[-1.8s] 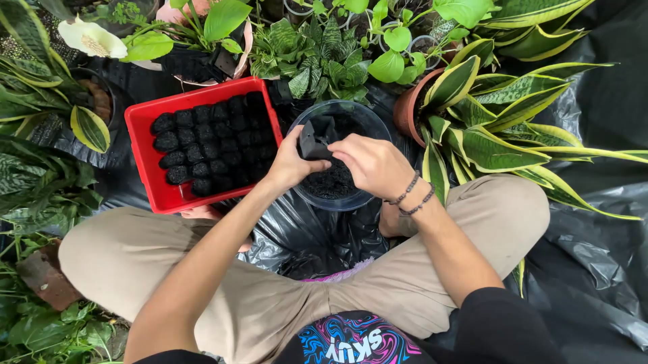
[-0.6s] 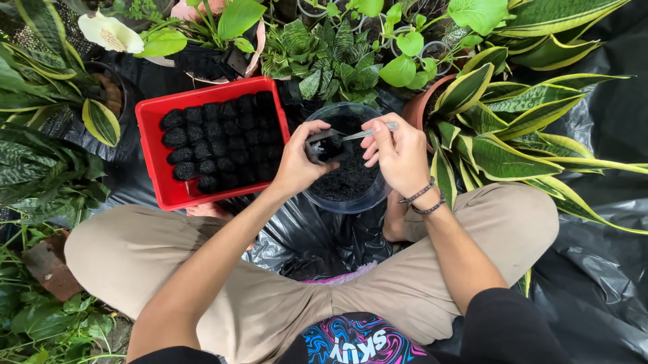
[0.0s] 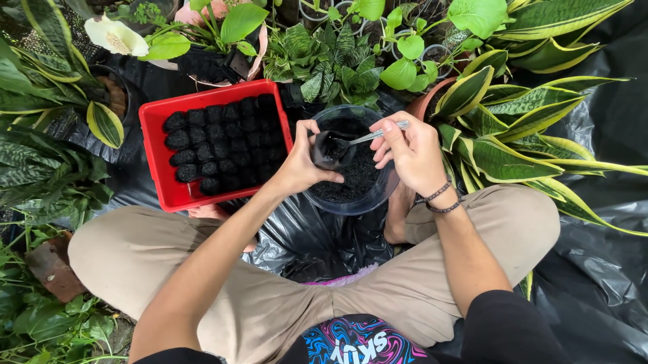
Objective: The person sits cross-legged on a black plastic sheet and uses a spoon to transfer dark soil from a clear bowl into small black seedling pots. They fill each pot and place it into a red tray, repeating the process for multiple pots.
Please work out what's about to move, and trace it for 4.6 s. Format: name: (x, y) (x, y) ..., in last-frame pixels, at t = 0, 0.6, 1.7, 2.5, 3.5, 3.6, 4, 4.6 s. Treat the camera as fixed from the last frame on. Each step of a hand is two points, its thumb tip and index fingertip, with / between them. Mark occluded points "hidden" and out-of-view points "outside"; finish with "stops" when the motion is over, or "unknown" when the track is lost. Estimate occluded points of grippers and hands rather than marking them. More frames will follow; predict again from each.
small black seedling pot: (331, 151) (332, 146) (320, 144) (328, 145) (314, 131) (313, 131) (315, 128) (309, 134)
metal spoon: (369, 136) (373, 133) (359, 137) (368, 135) (382, 119) (366, 131) (351, 145) (339, 156)
left hand: (343, 179)/(319, 133) (334, 175)/(336, 119) (331, 158)/(321, 115) (337, 175)/(329, 127) (337, 152)/(315, 99) (340, 156)/(313, 94) (326, 155)/(309, 90) (330, 156)/(306, 105)
right hand: (388, 120)/(374, 128) (396, 116)/(381, 125) (384, 123)/(367, 129) (390, 121)/(375, 126) (420, 111)/(404, 113) (380, 126)/(372, 126) (359, 154)/(366, 159) (346, 141)/(340, 145)

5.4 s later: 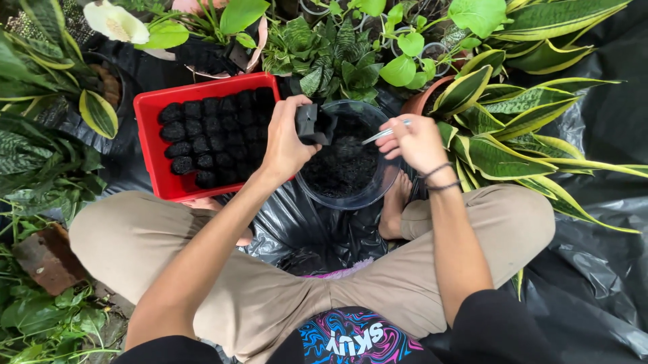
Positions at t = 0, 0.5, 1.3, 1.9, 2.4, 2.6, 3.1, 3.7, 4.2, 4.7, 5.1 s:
small black seedling pot: (315, 123) (326, 141) (332, 148) (332, 150) (329, 149) (329, 147) (328, 146) (335, 145) (330, 140) stops
metal spoon: (373, 138) (397, 130) (381, 136) (355, 146) (351, 149) (361, 144) (363, 140) (378, 133) (368, 136) (367, 135) (373, 130)
left hand: (321, 147)/(309, 101) (328, 163)/(323, 120) (340, 172)/(332, 129) (344, 176)/(329, 136) (347, 172)/(335, 134) (347, 171)/(335, 130) (331, 163)/(334, 124) (337, 162)/(333, 116) (338, 165)/(330, 108) (342, 157)/(328, 116) (339, 160)/(334, 115)
right hand: (396, 120)/(383, 128) (430, 112)/(413, 119) (404, 122)/(390, 128) (362, 139)/(356, 143) (361, 159)/(353, 158) (381, 154)/(366, 150) (387, 135)/(371, 139) (410, 120)/(390, 128) (399, 121)/(380, 129) (403, 119)/(382, 127) (412, 114)/(391, 122)

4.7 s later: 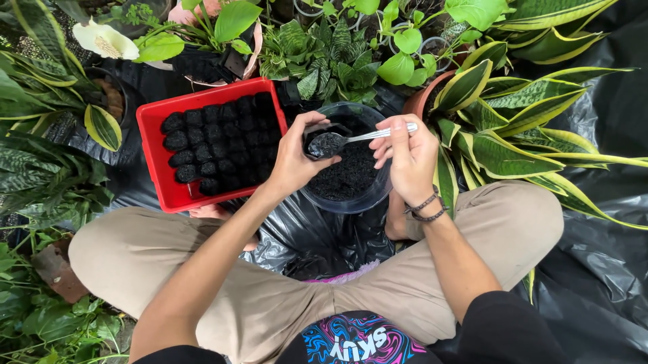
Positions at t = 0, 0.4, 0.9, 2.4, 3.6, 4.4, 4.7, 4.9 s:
left hand: (341, 159)/(324, 118) (338, 162)/(331, 116) (335, 156)/(327, 120) (340, 171)/(333, 124) (336, 173)/(336, 133) (342, 175)/(335, 118) (338, 168)/(331, 121) (335, 171)/(330, 116)

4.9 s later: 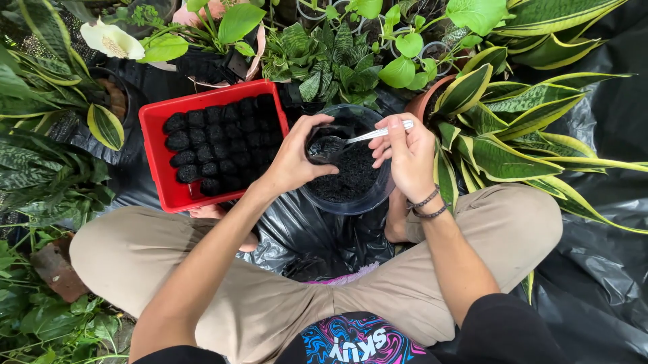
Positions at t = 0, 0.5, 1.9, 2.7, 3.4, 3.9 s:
small black seedling pot: (327, 145) (321, 143) (327, 150) (315, 139) (319, 147) (320, 148)
left hand: (336, 173)/(332, 119) (335, 164)/(326, 123) (340, 179)/(337, 128) (339, 159)/(314, 120) (334, 168)/(322, 126) (337, 184)/(333, 127)
right hand: (394, 117)/(379, 127) (398, 116)/(382, 124) (416, 111)/(397, 121) (376, 122)/(374, 125) stops

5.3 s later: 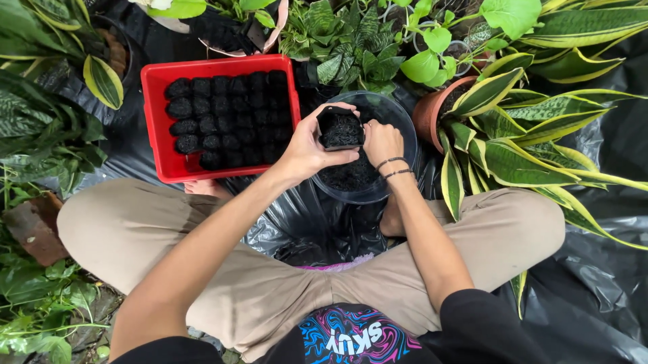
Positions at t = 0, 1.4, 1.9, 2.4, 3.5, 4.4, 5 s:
small black seedling pot: (340, 128) (335, 120) (338, 132) (342, 126) (337, 125) (324, 107) (334, 115)
metal spoon: hidden (376, 133) (415, 123) (374, 126) (379, 127) (385, 130) (365, 136)
left hand: (364, 159)/(359, 109) (341, 142)/(333, 106) (341, 156)/(335, 118) (352, 152)/(347, 118) (346, 145)/(343, 104) (334, 128)/(320, 90) (344, 136)/(333, 95)
right hand: (368, 126)/(370, 132) (400, 119)/(383, 127) (458, 111)/(436, 116) (399, 141)/(384, 135) (410, 145)/(393, 139) (401, 125)/(392, 125) (361, 129)/(356, 130)

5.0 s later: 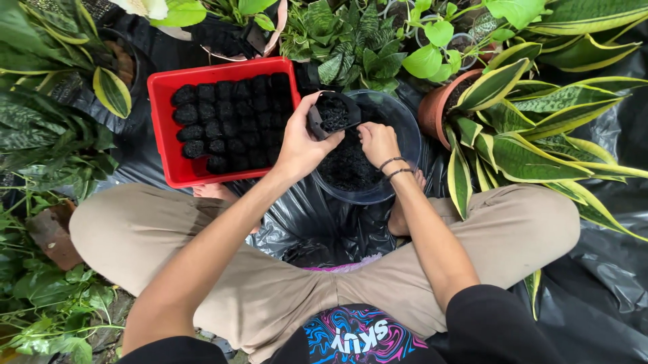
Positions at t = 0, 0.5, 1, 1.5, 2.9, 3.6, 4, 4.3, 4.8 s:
small black seedling pot: (332, 114) (332, 112) (335, 123) (338, 117) (338, 128) (341, 135) (338, 136) (340, 139) (341, 134)
metal spoon: (366, 134) (356, 138) (416, 123) (363, 130) (378, 127) (388, 134) (383, 135) (388, 134) hidden
left hand: (343, 135)/(330, 95) (337, 136)/(325, 96) (334, 140)/(332, 100) (352, 138)/(339, 105) (348, 146)/(345, 103) (348, 153)/(332, 115) (350, 154)/(344, 113) (346, 166)/(347, 111) (350, 160)/(341, 116)
right hand: (363, 128)/(358, 128) (374, 126)/(364, 132) (458, 111)/(438, 114) (375, 150)/(364, 146) (409, 136)/(394, 134) (420, 132)/(401, 133) (419, 126)/(400, 129) (426, 123)/(407, 127) (406, 127)/(397, 128)

